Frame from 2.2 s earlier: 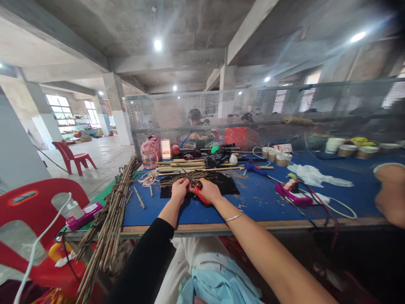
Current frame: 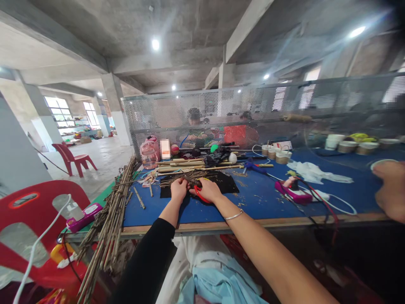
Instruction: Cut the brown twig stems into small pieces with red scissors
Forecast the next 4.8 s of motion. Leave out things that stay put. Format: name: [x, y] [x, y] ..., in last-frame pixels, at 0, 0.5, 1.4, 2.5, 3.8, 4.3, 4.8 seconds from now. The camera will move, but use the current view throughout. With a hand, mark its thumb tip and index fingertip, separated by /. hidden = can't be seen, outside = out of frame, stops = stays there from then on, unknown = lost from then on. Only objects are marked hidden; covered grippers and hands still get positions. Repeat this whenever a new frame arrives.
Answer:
red scissors: [197, 191] [197, 190] [206, 178] [219, 171] [219, 175] [213, 171] [204, 168]
left hand: [188, 180]/[189, 182] [189, 179]/[190, 180] [182, 176]/[182, 175] [175, 178]/[177, 177] [192, 177]/[194, 177] [188, 171]/[189, 173] [194, 175]/[195, 175]
right hand: [191, 191]/[198, 185] [191, 189]/[199, 186] [196, 175]/[204, 183] [213, 170]/[217, 175] [212, 173]/[216, 176] [208, 165]/[208, 176] [195, 166]/[199, 172]

